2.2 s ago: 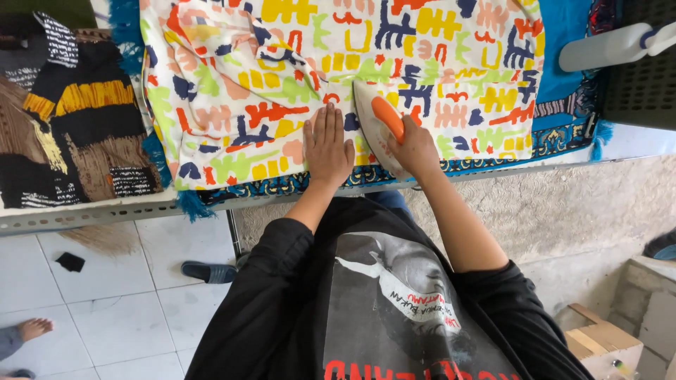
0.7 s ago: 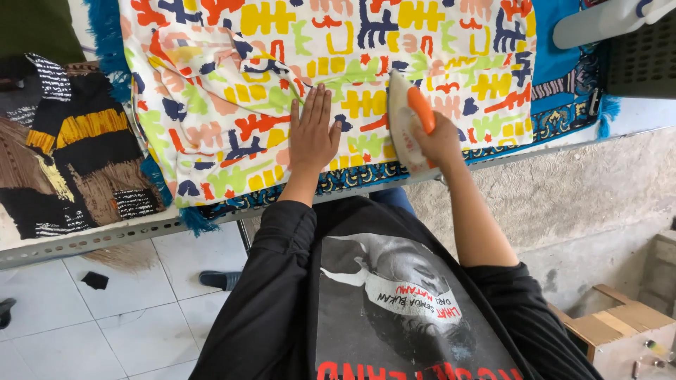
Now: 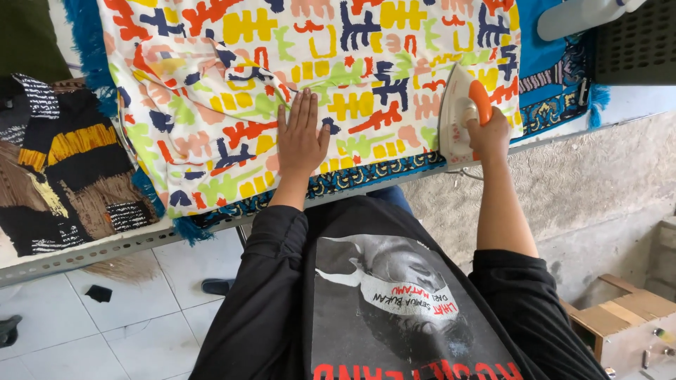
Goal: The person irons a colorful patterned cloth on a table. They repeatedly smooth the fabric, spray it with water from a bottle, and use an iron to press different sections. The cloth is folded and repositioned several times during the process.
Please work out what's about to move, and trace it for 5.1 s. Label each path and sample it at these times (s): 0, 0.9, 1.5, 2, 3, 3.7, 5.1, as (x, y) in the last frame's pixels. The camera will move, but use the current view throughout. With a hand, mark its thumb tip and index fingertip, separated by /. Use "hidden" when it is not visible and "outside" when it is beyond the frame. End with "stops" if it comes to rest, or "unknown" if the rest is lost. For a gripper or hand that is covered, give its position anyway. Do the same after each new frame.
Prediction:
white iron with orange handle: (465, 113) (469, 122) (475, 137) (511, 94) (486, 115) (457, 130) (495, 121)
left hand: (328, 125)/(317, 96) (331, 125)/(318, 96) (338, 131)/(328, 104) (354, 152)/(342, 125) (366, 166)/(363, 139) (365, 166)/(361, 138) (360, 165)/(350, 136)
right hand: (469, 122)/(480, 115) (474, 134)/(486, 126) (483, 143)/(487, 131) (515, 102)/(521, 92) (496, 125)/(499, 110) (468, 143)/(466, 125) (499, 132)/(508, 122)

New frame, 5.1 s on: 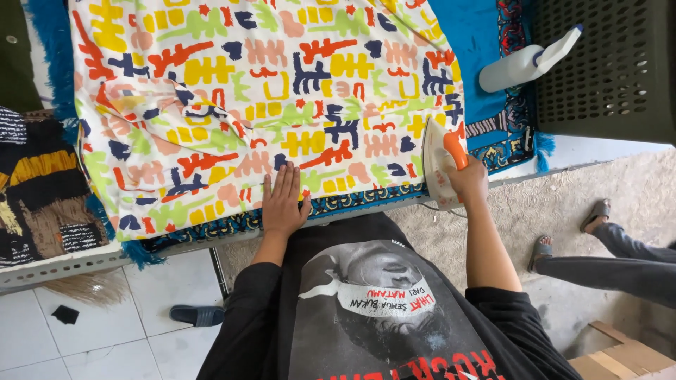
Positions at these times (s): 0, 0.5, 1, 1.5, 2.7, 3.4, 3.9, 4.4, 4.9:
white iron with orange handle: (444, 160) (450, 145) (448, 143) (445, 150) (249, 200) (209, 207) (216, 194) (247, 182) (222, 203)
left hand: (309, 196)/(299, 168) (309, 195)/(300, 167) (309, 196)/(300, 169) (309, 196)/(299, 169) (176, 225)/(152, 211) (135, 226)/(131, 229) (116, 241)/(112, 245) (122, 241)/(117, 243) (126, 234)/(127, 239)
right hand: (446, 170)/(457, 162) (451, 151)/(457, 149) (449, 144)/(457, 145) (445, 151)/(454, 151) (271, 210)/(267, 196) (229, 211)/(225, 201) (231, 203)/(232, 187) (257, 193)/(259, 174) (241, 209)/(240, 197)

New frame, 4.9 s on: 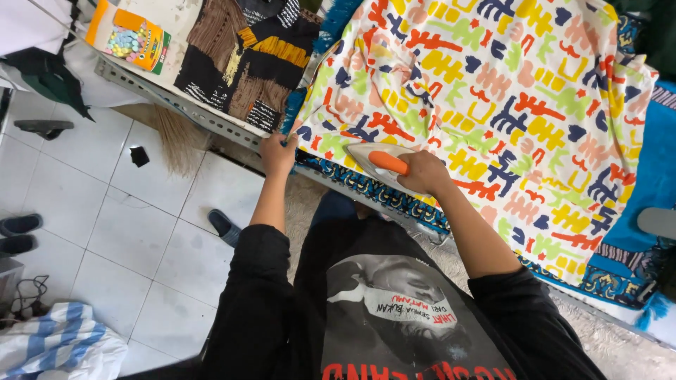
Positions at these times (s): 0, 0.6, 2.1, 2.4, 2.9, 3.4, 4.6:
white iron with orange handle: (384, 164) (340, 147) (318, 150) (323, 152) (354, 171) (344, 162) (319, 151)
colorful patterned cloth: (473, 118) (465, 113) (438, 106) (438, 106) (437, 109) (442, 108) (430, 104)
left hand: (295, 136)/(287, 139) (289, 133)/(289, 138) (263, 137)/(272, 143) (263, 143)/(272, 148) (273, 138)/(279, 144) (290, 139)/(290, 140) (256, 127)/(293, 142)
right hand: (398, 178)/(398, 169) (354, 159)/(355, 150) (331, 164)/(332, 155) (336, 166)/(338, 157) (365, 184)/(370, 175) (354, 178)/(358, 169) (333, 166)/(335, 159)

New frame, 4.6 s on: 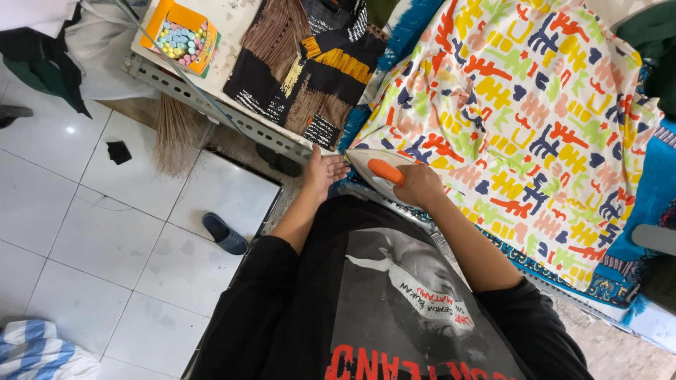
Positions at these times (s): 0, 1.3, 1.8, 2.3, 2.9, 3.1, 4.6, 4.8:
white iron with orange handle: (382, 172) (446, 228) (424, 198) (498, 228) (487, 211) (521, 239) (639, 318) (661, 316)
colorful patterned cloth: (509, 137) (511, 126) (510, 141) (505, 140) (492, 139) stops
left hand: (313, 143)/(346, 159) (348, 152)/(345, 155) (354, 154)/(347, 154) (349, 154)/(343, 154) (445, 204)/(456, 181) (443, 204)/(454, 181) (441, 194)/(442, 169) (438, 196)/(428, 170)
right hand: (400, 188)/(397, 180) (456, 241)/(460, 234) (434, 213)/(440, 210) (509, 239)/(510, 238) (506, 225)/(515, 218) (540, 251)/(548, 247) (638, 326)/(655, 328) (662, 318)/outside

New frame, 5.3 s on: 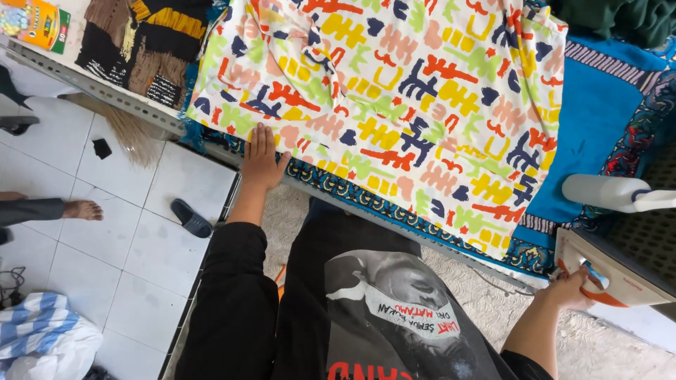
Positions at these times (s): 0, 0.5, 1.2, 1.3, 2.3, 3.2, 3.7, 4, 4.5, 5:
white iron with orange handle: (610, 271) (589, 270) stops
colorful patterned cloth: (382, 97) (382, 97) (387, 80) (389, 78) (377, 73) (368, 74) (368, 74) (368, 74) (372, 94) (373, 91)
left hand: (289, 151)/(267, 127) (264, 143)/(242, 121) (246, 15)/(256, 6) (246, 14)/(257, 5) (256, 21)/outside (257, 100)/(259, 73) (214, 111)/(190, 87) (216, 142)/(204, 140) (224, 122)/(206, 126) (207, 120)/(208, 120)
right hand: (588, 266)/(597, 284) (543, 273)/(571, 294) (302, 63)/(300, 37) (311, 64)/(314, 53) (332, 55)/(333, 50) (289, 114)/(309, 90) (368, 175)/(385, 163) (473, 252)/(496, 260) (483, 253)/(493, 262) (513, 260)/(533, 259)

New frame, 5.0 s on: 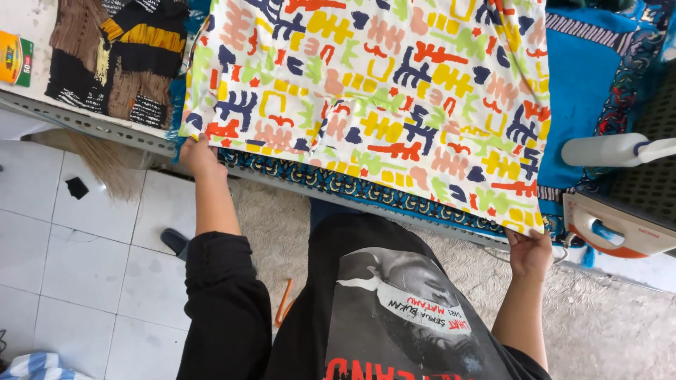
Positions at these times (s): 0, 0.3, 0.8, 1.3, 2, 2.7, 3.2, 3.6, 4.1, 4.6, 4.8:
colorful patterned cloth: (370, 82) (388, 102) (389, 102) (391, 108) (389, 93) (389, 93) (389, 93) (398, 62) (411, 45) (413, 55) (422, 53)
left hand: (201, 134)/(203, 134) (222, 151)/(221, 148) (220, 154)/(220, 159) (211, 154)/(210, 156) (252, 148)/(238, 129) (246, 136)/(218, 117) (338, 52)/(329, 25) (545, 9)/outside (630, 16)/(620, 17) (646, 39)/(622, 46) (654, 9)/(666, 18)
right hand: (530, 231)/(547, 228) (547, 252)/(551, 239) (535, 247)/(537, 245) (530, 243)/(546, 246) (490, 223)/(516, 213) (511, 166)/(523, 152) (537, 54)/(535, 22) (599, 22)/(610, 24) (597, 54)/(605, 32) (579, 83)/(606, 68) (560, 116)/(567, 101)

